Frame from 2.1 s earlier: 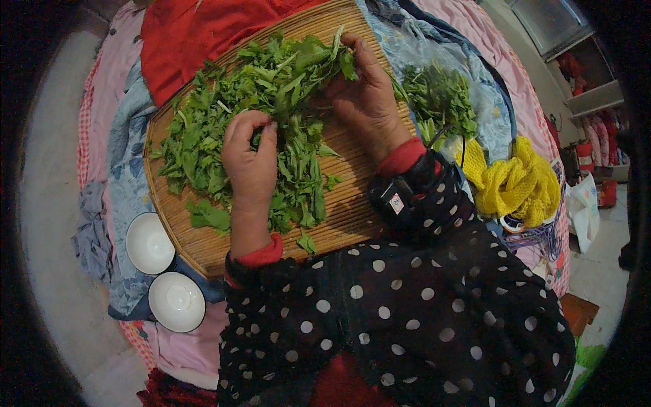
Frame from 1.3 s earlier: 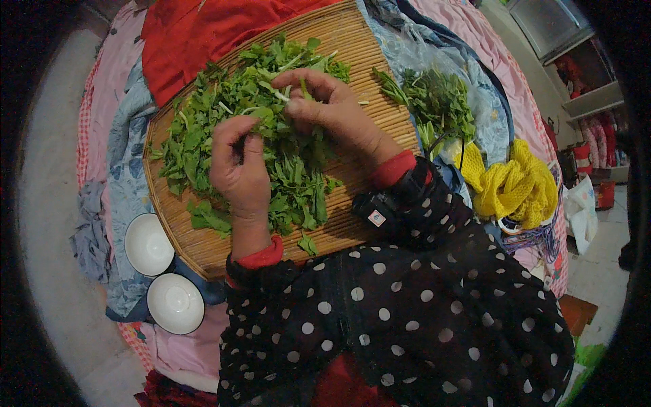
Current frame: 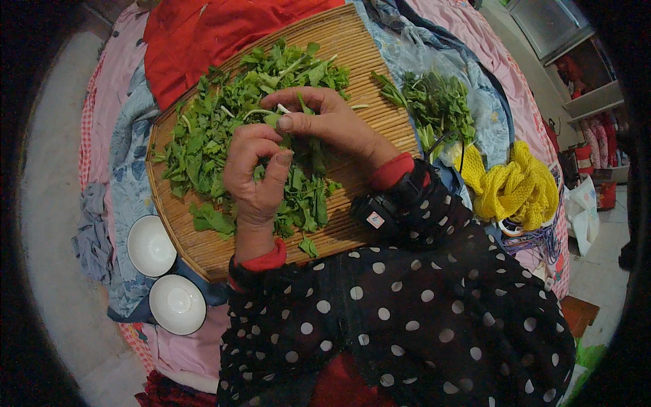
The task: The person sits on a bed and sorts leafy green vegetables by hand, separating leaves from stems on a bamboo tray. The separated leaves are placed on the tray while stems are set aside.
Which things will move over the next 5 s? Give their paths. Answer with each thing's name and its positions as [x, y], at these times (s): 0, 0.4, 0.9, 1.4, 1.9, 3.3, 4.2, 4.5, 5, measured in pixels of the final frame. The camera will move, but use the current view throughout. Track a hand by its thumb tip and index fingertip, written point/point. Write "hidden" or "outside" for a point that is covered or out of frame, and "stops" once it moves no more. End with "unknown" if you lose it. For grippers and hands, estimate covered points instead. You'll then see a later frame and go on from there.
bunch of leafy greens with pale stems: [295, 128] [303, 133] [314, 110] [316, 115] [316, 117] [307, 116] [296, 135] [299, 129] [298, 121]
left hand: [287, 148]/[276, 151] [288, 145]/[280, 145] [260, 133]/[251, 131] [269, 135]/[257, 128] [260, 135]/[252, 134] [253, 134]/[244, 127] [273, 138]/[264, 130] stops
right hand: [281, 124]/[269, 108] [283, 122]/[283, 120] [316, 79]/[310, 77] [307, 85]/[294, 77] [306, 90]/[299, 83] [315, 73]/[307, 78] [284, 127]/[277, 116] [297, 100]/[292, 102] [307, 87]/[300, 93]

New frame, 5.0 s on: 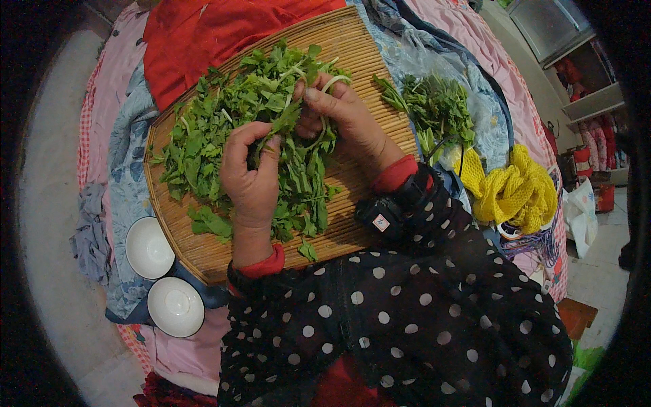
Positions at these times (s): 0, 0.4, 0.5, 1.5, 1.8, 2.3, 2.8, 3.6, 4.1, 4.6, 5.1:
bunch of leafy greens with pale stems: [299, 124] [303, 117] [312, 120] [294, 139] [311, 124] [309, 125] [302, 117] [281, 133] [283, 130] [287, 128] [288, 128]
left hand: [273, 140]/[265, 130] [261, 146]/[251, 133] [250, 143]/[240, 133] [263, 145]/[258, 131] [249, 149]/[239, 136] [247, 151]/[236, 134] [242, 143]/[235, 131] [252, 143]/[244, 129] [280, 147]/[259, 125] [278, 147]/[261, 127] [272, 143]/[256, 129]
right hand: [309, 90]/[301, 97] [330, 71]/[332, 82] [337, 65]/[337, 75] [286, 127]/[282, 124] [307, 98]/[299, 93] [305, 103]/[294, 94] [309, 87]/[300, 98] [280, 136]/[268, 119] [283, 129]/[273, 119] [285, 122]/[278, 113] [286, 116]/[284, 111]

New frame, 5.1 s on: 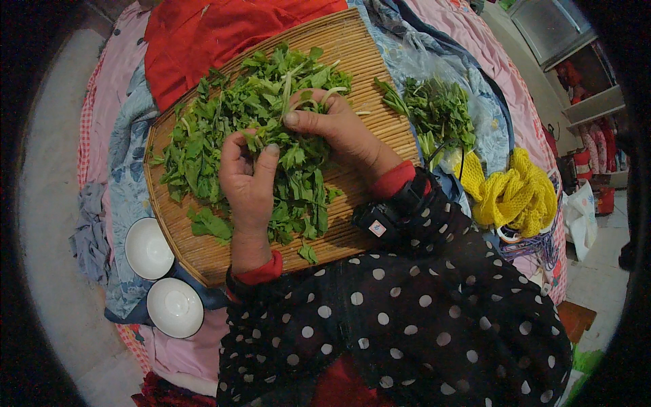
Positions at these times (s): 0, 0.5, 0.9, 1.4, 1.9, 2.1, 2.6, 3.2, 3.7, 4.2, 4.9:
left hand: [273, 146]/[257, 132] [270, 146]/[257, 132] [276, 147]/[260, 133] [279, 146]/[263, 130] [276, 147]/[263, 134] [281, 145]/[266, 132] [275, 144]/[265, 137] stops
right hand: [288, 119]/[286, 114] [292, 115]/[288, 108] [289, 120]/[289, 107] [288, 122]/[285, 114] [288, 125]/[286, 118] [286, 129]/[285, 124] [285, 135]/[284, 127] [286, 134]/[286, 127] [287, 133]/[283, 123] [286, 134]/[281, 124] [286, 134]/[278, 123]

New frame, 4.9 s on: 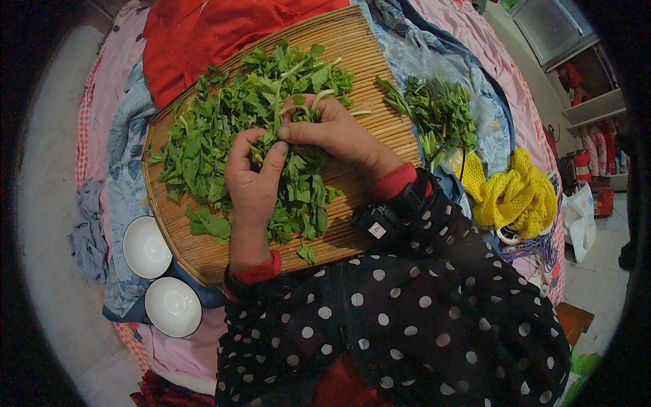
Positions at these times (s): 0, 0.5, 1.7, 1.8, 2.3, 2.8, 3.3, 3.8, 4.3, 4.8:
bunch of leafy greens with pale stems: [284, 132] [285, 133] [302, 121] [311, 118] [301, 128] [285, 133] [292, 133] [286, 130] stops
left hand: [282, 146]/[269, 136] [281, 145]/[267, 135] [275, 145]/[262, 131] [272, 144]/[260, 131] [267, 142]/[255, 131] [269, 145]/[257, 130] [266, 144]/[255, 132] [270, 145]/[257, 134] [272, 143]/[261, 131] [272, 144]/[264, 135]
right hand: [285, 133]/[277, 122] [285, 135]/[279, 125] [314, 92]/[310, 83] [322, 82]/[314, 74] [307, 109]/[296, 97] [283, 138]/[279, 122] [292, 120]/[291, 105] [286, 135]/[281, 117] [283, 132]/[276, 120] [288, 124]/[284, 114]

